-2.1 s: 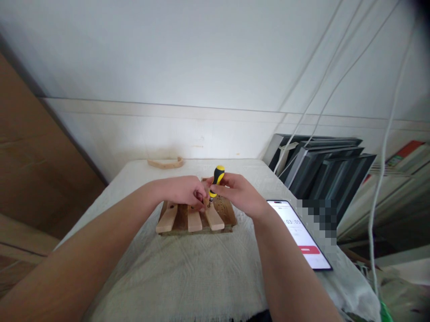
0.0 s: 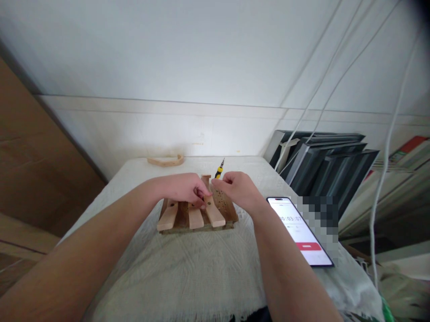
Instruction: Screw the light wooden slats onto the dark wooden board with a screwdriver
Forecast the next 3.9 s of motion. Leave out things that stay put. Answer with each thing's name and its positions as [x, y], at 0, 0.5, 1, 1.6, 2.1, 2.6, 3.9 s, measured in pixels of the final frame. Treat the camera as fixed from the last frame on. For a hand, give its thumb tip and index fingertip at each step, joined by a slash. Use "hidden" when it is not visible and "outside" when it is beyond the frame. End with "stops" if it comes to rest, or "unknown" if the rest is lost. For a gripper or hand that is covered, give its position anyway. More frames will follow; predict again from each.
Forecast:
yellow and black screwdriver: [219, 174] [222, 178] [229, 177] [221, 184] [217, 180] stops
left hand: [204, 209]/[203, 209] [203, 209]/[202, 209] [182, 170]/[183, 170] [176, 195]/[172, 192] [185, 160]/[179, 173] [168, 150]/[170, 158] [154, 169]/[155, 167]
right hand: [214, 180]/[225, 192] [226, 176]/[225, 172] [229, 183]/[229, 176] [220, 186]/[223, 185] [214, 183]/[218, 187] [214, 183]/[216, 179] [212, 181]/[213, 179]

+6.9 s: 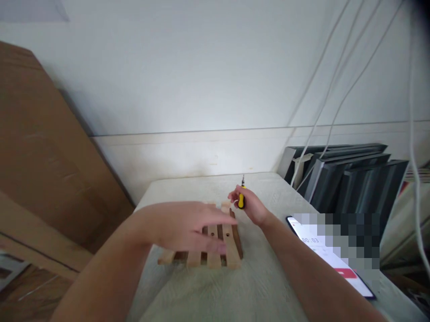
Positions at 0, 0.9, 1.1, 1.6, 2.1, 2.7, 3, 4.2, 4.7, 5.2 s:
yellow and black screwdriver: [242, 195] [234, 193] [234, 193] [235, 192] [237, 186] [251, 194] [240, 204] [237, 199] [238, 199] [249, 185]
small metal screw: hidden hidden hidden hidden [220, 190] [223, 191] [228, 202] hidden hidden hidden
left hand: [229, 253]/[241, 236] [176, 212]/[188, 210] [178, 212]/[186, 211] [177, 204]/[181, 204] [219, 186]/[219, 181] [222, 193]/[223, 194] [222, 204]/[225, 207] [223, 216]/[221, 224] [221, 223]/[219, 233] [224, 222]/[224, 223]
right hand: [236, 187]/[232, 197] [227, 194]/[231, 204] [227, 194]/[231, 203] [228, 191]/[231, 202] [233, 193]/[234, 178] [237, 189]/[240, 184] [230, 198]/[231, 193] [223, 197]/[224, 199] [224, 196]/[224, 198] [241, 179]/[245, 187]

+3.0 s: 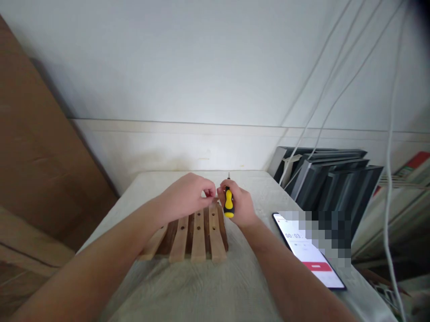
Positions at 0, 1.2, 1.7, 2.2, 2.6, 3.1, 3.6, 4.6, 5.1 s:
yellow and black screwdriver: [229, 199] [226, 194] [227, 194] [239, 180] [237, 180] [227, 192] stops
small metal screw: [216, 197] hidden hidden hidden [213, 214] [213, 214] [213, 214] [214, 210] [214, 211]
left hand: [210, 198]/[213, 201] [211, 210]/[208, 219] [208, 218]/[206, 228] [211, 216]/[211, 218] [199, 226]/[204, 230] [198, 223]/[204, 233] [204, 221]/[205, 228] [202, 226]/[213, 215] [206, 230]/[216, 227]
right hand: [219, 192]/[220, 188] [212, 191]/[213, 194] [213, 191]/[213, 192] [231, 173]/[234, 182] [230, 182]/[227, 179] [220, 201]/[216, 193] [220, 197]/[215, 192] [223, 191]/[222, 194] [220, 195]/[219, 193]

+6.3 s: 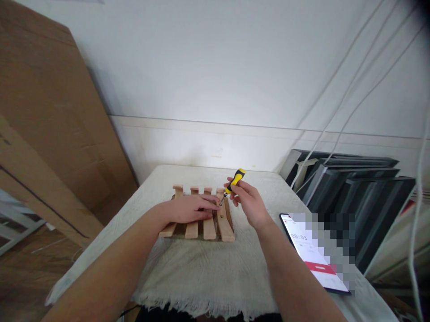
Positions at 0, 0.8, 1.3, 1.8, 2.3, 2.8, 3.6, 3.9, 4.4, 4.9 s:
right hand: [231, 185]/[226, 183] [226, 186]/[230, 184] [227, 185]/[231, 184] [226, 187]/[229, 185] [225, 187]/[226, 184] [228, 185]/[226, 185] [225, 188]/[226, 183] stops

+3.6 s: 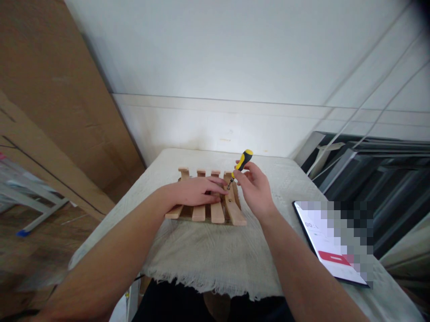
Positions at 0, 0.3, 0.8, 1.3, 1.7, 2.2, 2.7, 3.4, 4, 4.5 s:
right hand: [234, 171]/[235, 166] [229, 173]/[238, 170] [232, 172]/[233, 166] [232, 173]/[233, 168] [231, 175]/[227, 172] [235, 171]/[230, 169] [235, 170]/[231, 167] [233, 171]/[231, 166] [229, 173]/[236, 170] [234, 171]/[237, 167]

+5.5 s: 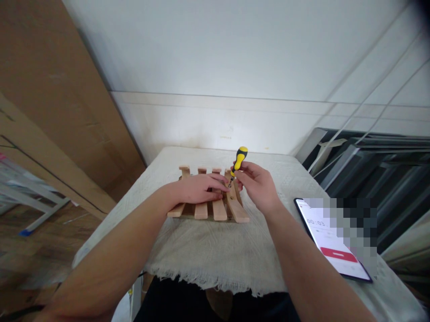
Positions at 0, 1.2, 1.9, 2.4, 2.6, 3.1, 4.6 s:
right hand: [233, 171]/[231, 168] [231, 169]/[239, 171] [236, 170]/[233, 165] [230, 170]/[239, 168] [231, 170]/[234, 167] [230, 170]/[234, 168] [231, 169]/[240, 169]

